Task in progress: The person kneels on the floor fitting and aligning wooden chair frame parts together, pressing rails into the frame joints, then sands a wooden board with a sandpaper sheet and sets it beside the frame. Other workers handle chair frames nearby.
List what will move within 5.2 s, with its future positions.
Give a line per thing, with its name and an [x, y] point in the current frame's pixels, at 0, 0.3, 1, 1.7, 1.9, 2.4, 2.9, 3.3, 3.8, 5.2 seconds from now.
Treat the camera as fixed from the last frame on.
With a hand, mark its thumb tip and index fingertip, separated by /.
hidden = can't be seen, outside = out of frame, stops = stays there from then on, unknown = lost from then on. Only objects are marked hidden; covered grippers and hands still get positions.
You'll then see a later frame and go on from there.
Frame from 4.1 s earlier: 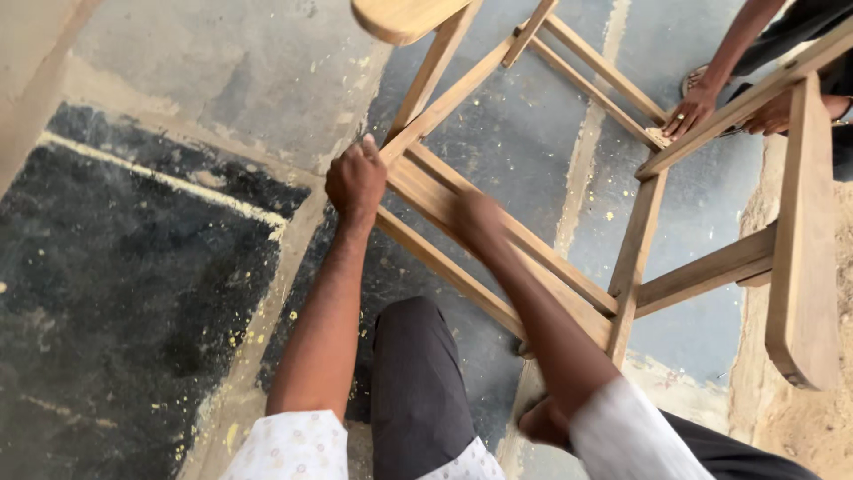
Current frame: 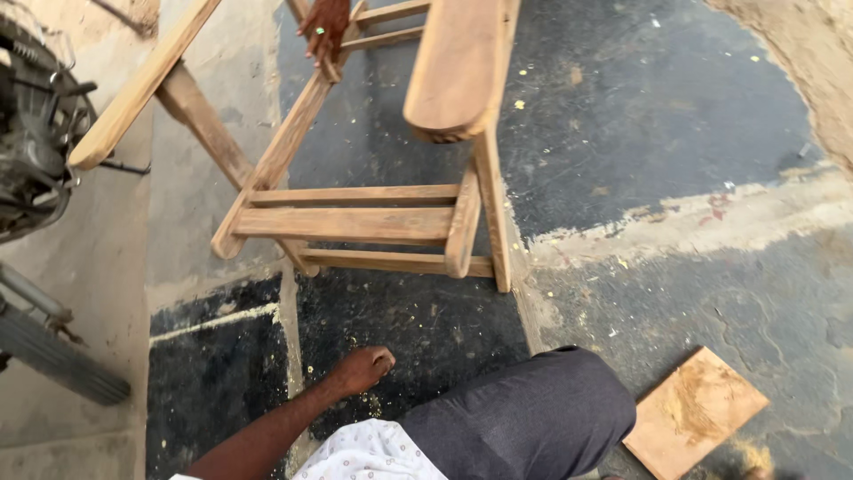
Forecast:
left hand: [397, 356]/[396, 360] [379, 353]/[380, 358] [411, 334]/[408, 336] [466, 341]/[471, 322] [469, 375]/[480, 352] [457, 374]/[460, 349] [462, 370]/[467, 352] [467, 378]/[471, 354] [454, 383]/[458, 360] [515, 385]/[510, 365]

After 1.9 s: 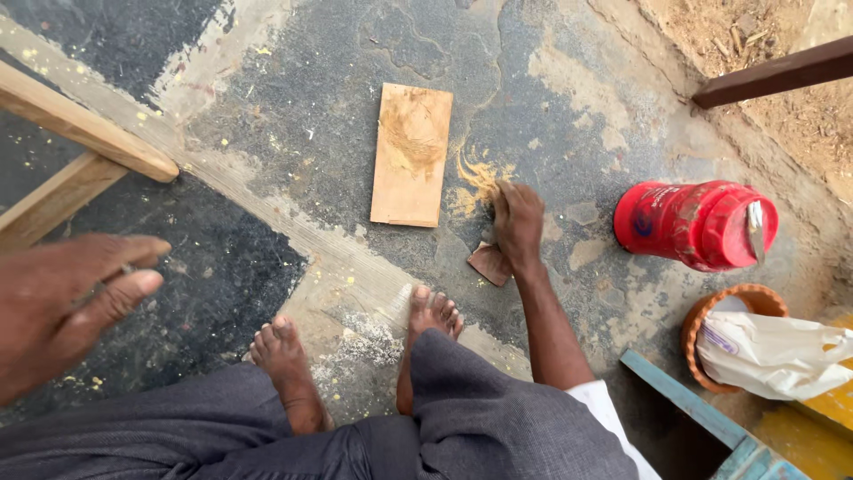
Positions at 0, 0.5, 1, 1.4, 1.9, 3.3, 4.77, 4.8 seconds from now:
left hand: [148, 287]/[154, 251] [151, 296]/[147, 268] [155, 287]/[162, 263] [160, 291]/[157, 261] [151, 309]/[152, 281] [193, 250]/[184, 234] [166, 295]/[178, 254] [164, 306]/[178, 259]
right hand: [495, 196]/[497, 187] [527, 194]/[541, 180] [473, 190]/[471, 157] [491, 189]/[483, 185] [501, 206]/[520, 182] [457, 191]/[445, 177] [491, 165]/[519, 123] [501, 169]/[524, 130]

